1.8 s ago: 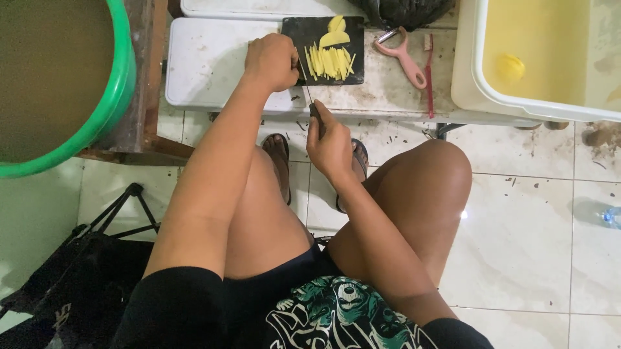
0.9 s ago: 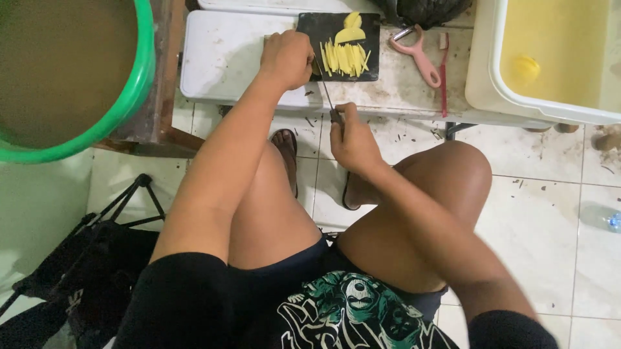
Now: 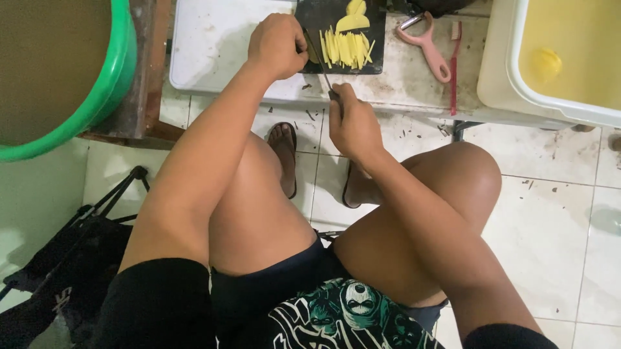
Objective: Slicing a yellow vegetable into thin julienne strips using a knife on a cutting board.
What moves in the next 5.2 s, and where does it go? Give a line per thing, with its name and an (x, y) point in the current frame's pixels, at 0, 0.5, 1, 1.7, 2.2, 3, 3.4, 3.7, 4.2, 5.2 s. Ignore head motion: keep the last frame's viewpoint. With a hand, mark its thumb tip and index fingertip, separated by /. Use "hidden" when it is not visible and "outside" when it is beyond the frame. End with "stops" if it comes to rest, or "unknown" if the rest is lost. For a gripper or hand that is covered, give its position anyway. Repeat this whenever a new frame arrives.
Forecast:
knife with dark handle: (327, 80) (332, 91) (329, 84) (327, 84) (328, 83) (328, 83) (326, 83) (326, 83) (330, 86) (331, 89)
right hand: (335, 103)/(334, 91) (340, 117)/(341, 102) (337, 108)/(336, 92) (335, 109)/(335, 93) (336, 106)/(334, 92) (337, 105)/(335, 92) (335, 105)/(332, 93) (334, 105)/(333, 89) (339, 111)/(337, 95) (340, 112)/(338, 99)

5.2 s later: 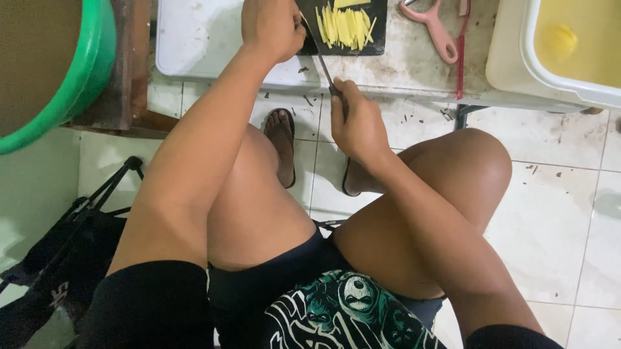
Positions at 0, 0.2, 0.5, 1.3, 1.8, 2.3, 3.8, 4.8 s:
knife with dark handle: (327, 74) (330, 72) (325, 71) (323, 72) (322, 73) (321, 72) (337, 76) (356, 67)
yellow vegetable slice: (306, 26) (305, 27) (303, 29) (302, 28) (304, 29) (304, 29) (317, 35) hidden
left hand: (288, 25)/(281, 30) (289, 25)/(281, 36) (286, 27)/(278, 37) (284, 25)/(277, 30) (285, 26)/(278, 30) (287, 26)/(278, 30) (293, 12)/(307, 4) outside
right hand: (337, 99)/(335, 85) (340, 98)/(338, 83) (335, 94)/(334, 79) (333, 97)/(331, 80) (332, 97)/(330, 82) (330, 97)/(329, 80) (349, 110)/(349, 91) (370, 89)/(367, 74)

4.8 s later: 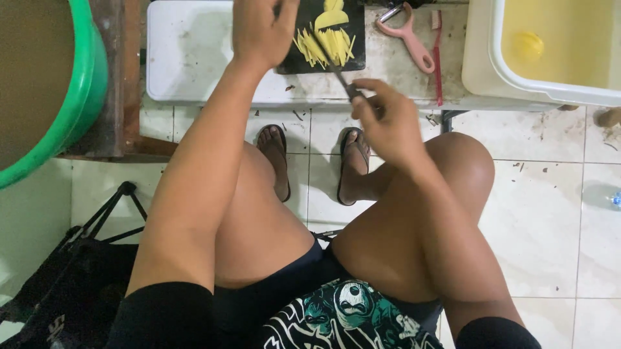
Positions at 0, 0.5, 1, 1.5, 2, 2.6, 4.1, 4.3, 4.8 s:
knife with dark handle: (342, 80) (451, 47) (445, 44) (436, 54) (332, 81) (306, 76) (308, 76) (307, 75) (312, 81)
yellow vegetable slice: (331, 18) (337, 16) (342, 17) outside (279, 36) (284, 50) (295, 55) stops
left hand: outside/(287, 11) (330, 23)/(321, 24) (331, 24)/(330, 21) outside/(283, 17) (266, 44)/(263, 46) (262, 54)/(270, 45) (273, 50)/(272, 55) (274, 49)/(273, 55) (277, 44)/(273, 54)
right hand: (357, 99)/(352, 85) (464, 80)/(451, 66) (452, 88)/(447, 68) (440, 90)/(440, 74) (345, 118)/(347, 90) (318, 111)/(314, 83) (321, 115)/(313, 84) (323, 117)/(312, 82) (323, 117)/(316, 88)

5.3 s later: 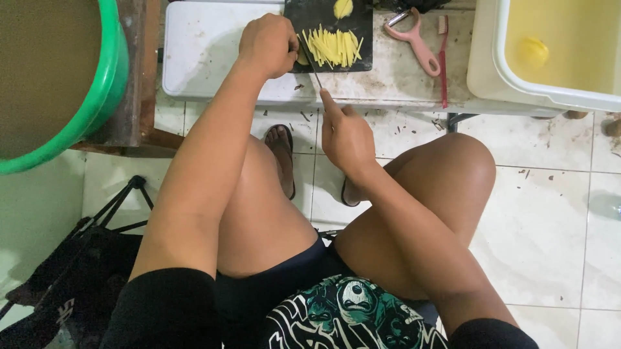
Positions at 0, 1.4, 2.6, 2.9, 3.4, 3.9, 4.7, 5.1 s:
right hand: (330, 118)/(324, 89) (323, 116)/(319, 88) (321, 116)/(316, 87) (319, 108)/(314, 81) (328, 118)/(322, 90) (319, 115)/(315, 88) (324, 116)/(322, 90) (320, 116)/(315, 88)

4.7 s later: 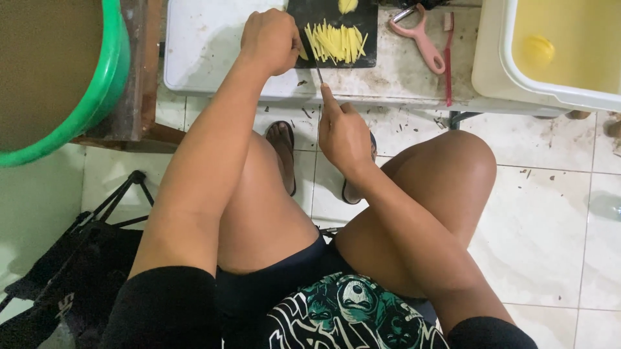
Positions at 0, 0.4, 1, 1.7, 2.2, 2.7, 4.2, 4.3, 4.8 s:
right hand: (327, 112)/(325, 85) (322, 111)/(318, 83) (320, 109)/(316, 82) (321, 111)/(316, 85) (318, 107)/(314, 79) (324, 113)/(321, 86) (322, 114)/(318, 87) stops

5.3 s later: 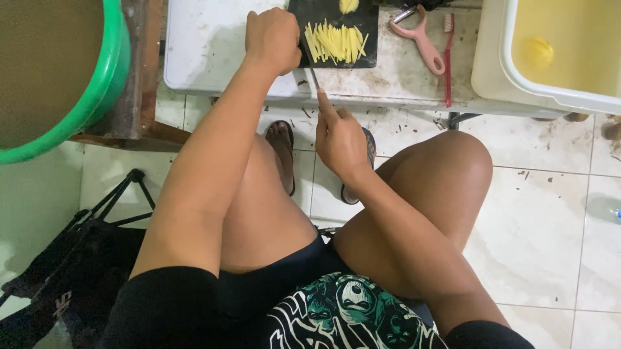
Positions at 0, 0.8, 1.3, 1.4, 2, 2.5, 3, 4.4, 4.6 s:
knife with dark handle: (315, 80) (311, 77) (308, 75) (308, 75) (323, 83) (320, 79) (344, 74) (396, 50) (396, 52)
left hand: (281, 45)/(286, 53) (275, 47)/(277, 53) (279, 45)/(279, 55) (280, 46)/(277, 49) (278, 42)/(279, 50) (279, 24)/(281, 16) (325, 54)/(327, 42) (338, 10)/outside (338, 9)/(344, 1)
right hand: (325, 118)/(321, 90) (320, 114)/(316, 86) (318, 113)/(314, 84) (318, 112)/(314, 84) (335, 120)/(329, 93) (336, 114)/(329, 91) (358, 110)/(345, 87) (407, 85)/(405, 59) (407, 85)/(404, 59)

